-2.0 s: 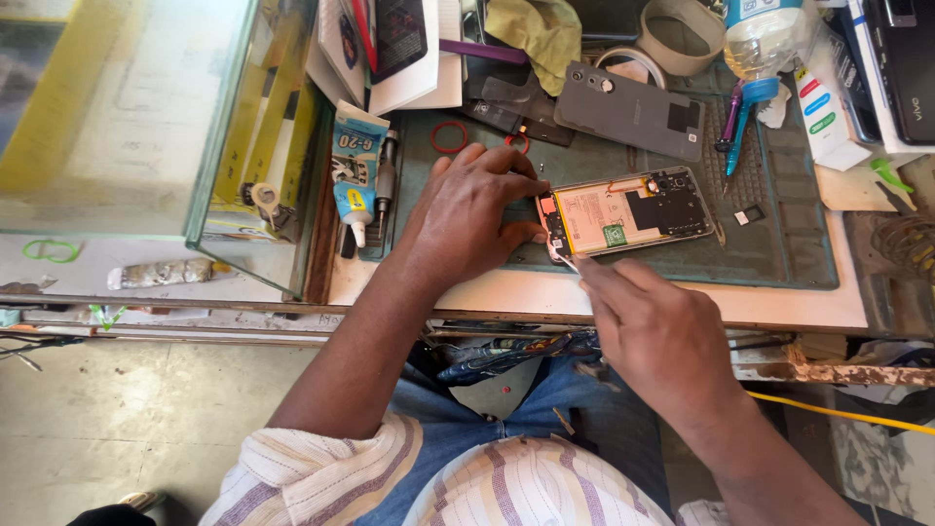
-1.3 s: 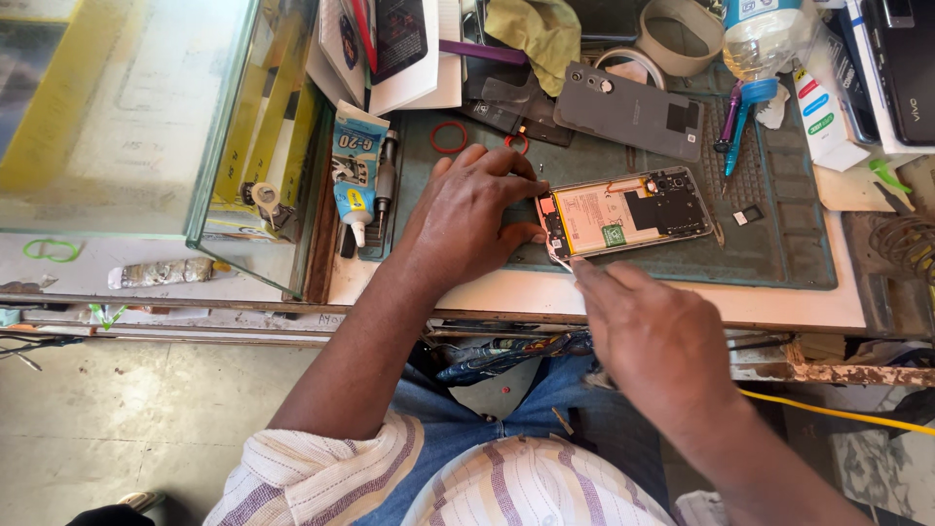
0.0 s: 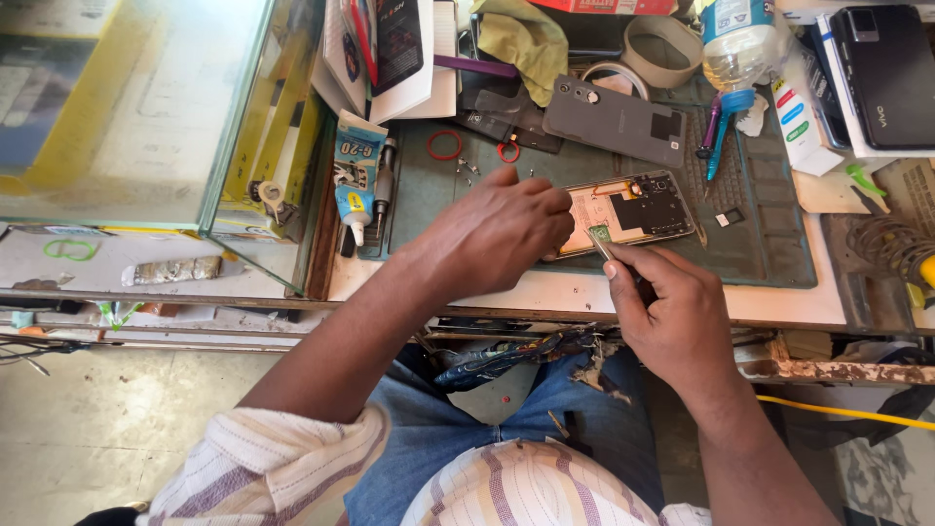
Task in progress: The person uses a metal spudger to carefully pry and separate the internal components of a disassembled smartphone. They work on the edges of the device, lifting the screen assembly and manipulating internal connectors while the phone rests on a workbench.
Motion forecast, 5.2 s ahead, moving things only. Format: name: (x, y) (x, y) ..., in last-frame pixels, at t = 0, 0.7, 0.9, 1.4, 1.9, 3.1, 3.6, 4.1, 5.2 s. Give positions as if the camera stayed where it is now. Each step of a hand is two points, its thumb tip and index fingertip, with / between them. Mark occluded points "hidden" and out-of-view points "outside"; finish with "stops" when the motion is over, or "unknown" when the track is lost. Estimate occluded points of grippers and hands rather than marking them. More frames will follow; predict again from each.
thin metal prying tool: (614, 262) (600, 256) (600, 261) (571, 269) (561, 263) (596, 261) (614, 235) (607, 248) (574, 270)
left hand: (551, 236)/(545, 243) (516, 204)/(530, 198) (493, 162)/(491, 162) (504, 193)/(517, 180) (525, 213)/(538, 196) (535, 245)/(547, 232) (540, 220)/(531, 217) (498, 156)/(485, 157) (525, 225)/(527, 201)
right hand: (610, 266)/(608, 245) (595, 259)/(593, 239) (594, 263)/(589, 236) (583, 290)/(573, 262) (575, 298)/(568, 260) (593, 270)/(587, 231) (608, 240)/(602, 210) (604, 250)/(596, 224) (588, 289)/(583, 264)

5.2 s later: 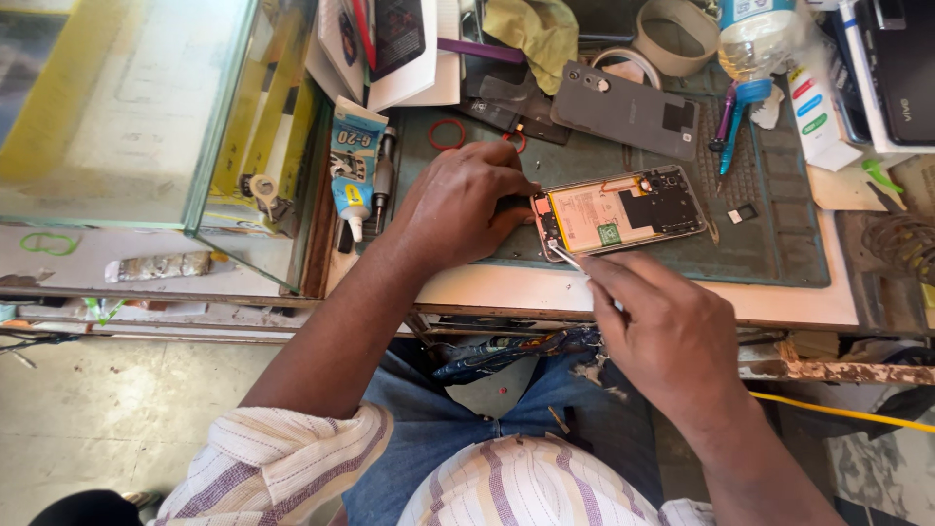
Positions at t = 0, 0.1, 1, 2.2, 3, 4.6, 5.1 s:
thin metal prying tool: (579, 267) (572, 262) (560, 256) (573, 267) hidden hidden hidden
left hand: (528, 220)/(531, 195) (529, 218)/(532, 193) (529, 219)/(534, 195) (531, 242)/(536, 235) (532, 225)/(545, 200) (536, 233)/(539, 224) (537, 231)/(540, 222)
right hand: (592, 288)/(588, 262) (586, 289)/(579, 262) (572, 295)/(563, 261) (577, 284)/(567, 248) outside unknown

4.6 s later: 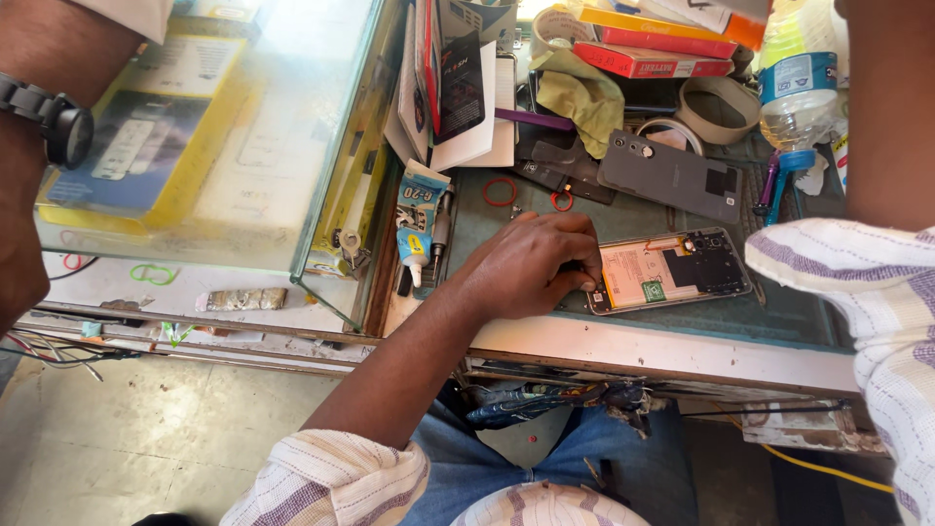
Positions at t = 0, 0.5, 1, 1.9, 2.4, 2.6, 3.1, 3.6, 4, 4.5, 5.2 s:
thin metal prying tool: hidden hidden hidden (642, 307) (629, 300) (620, 299) (613, 303) (602, 290) (597, 276) (608, 298) (599, 288)
orange and white box: hidden (693, 5) outside hidden hidden hidden hidden hidden hidden hidden hidden
left hand: (582, 285)/(585, 277) (584, 284)/(587, 275) (582, 283)/(580, 272) (557, 225)/(561, 220) (556, 209)/(526, 229) (545, 234)/(567, 231) (568, 267)/(588, 241) stops

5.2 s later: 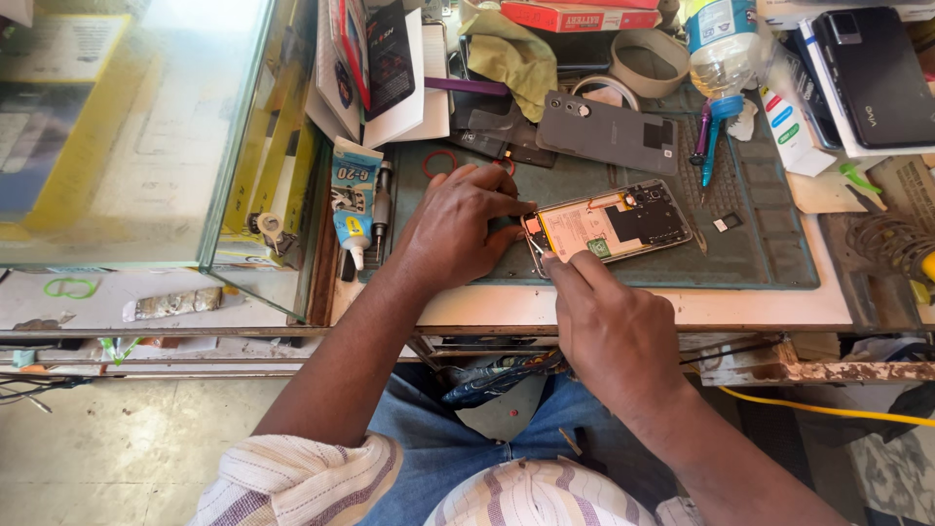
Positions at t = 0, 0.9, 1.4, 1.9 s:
thin metal prying tool: (545, 256) (586, 253) (581, 260) (582, 268)
left hand: (516, 238)/(531, 210) (523, 232)/(522, 227) (508, 207)/(510, 202) (506, 177)/(481, 196)
right hand: (559, 289)/(552, 264) (586, 261)/(581, 228) (584, 271)/(576, 240) (582, 275)/(575, 242)

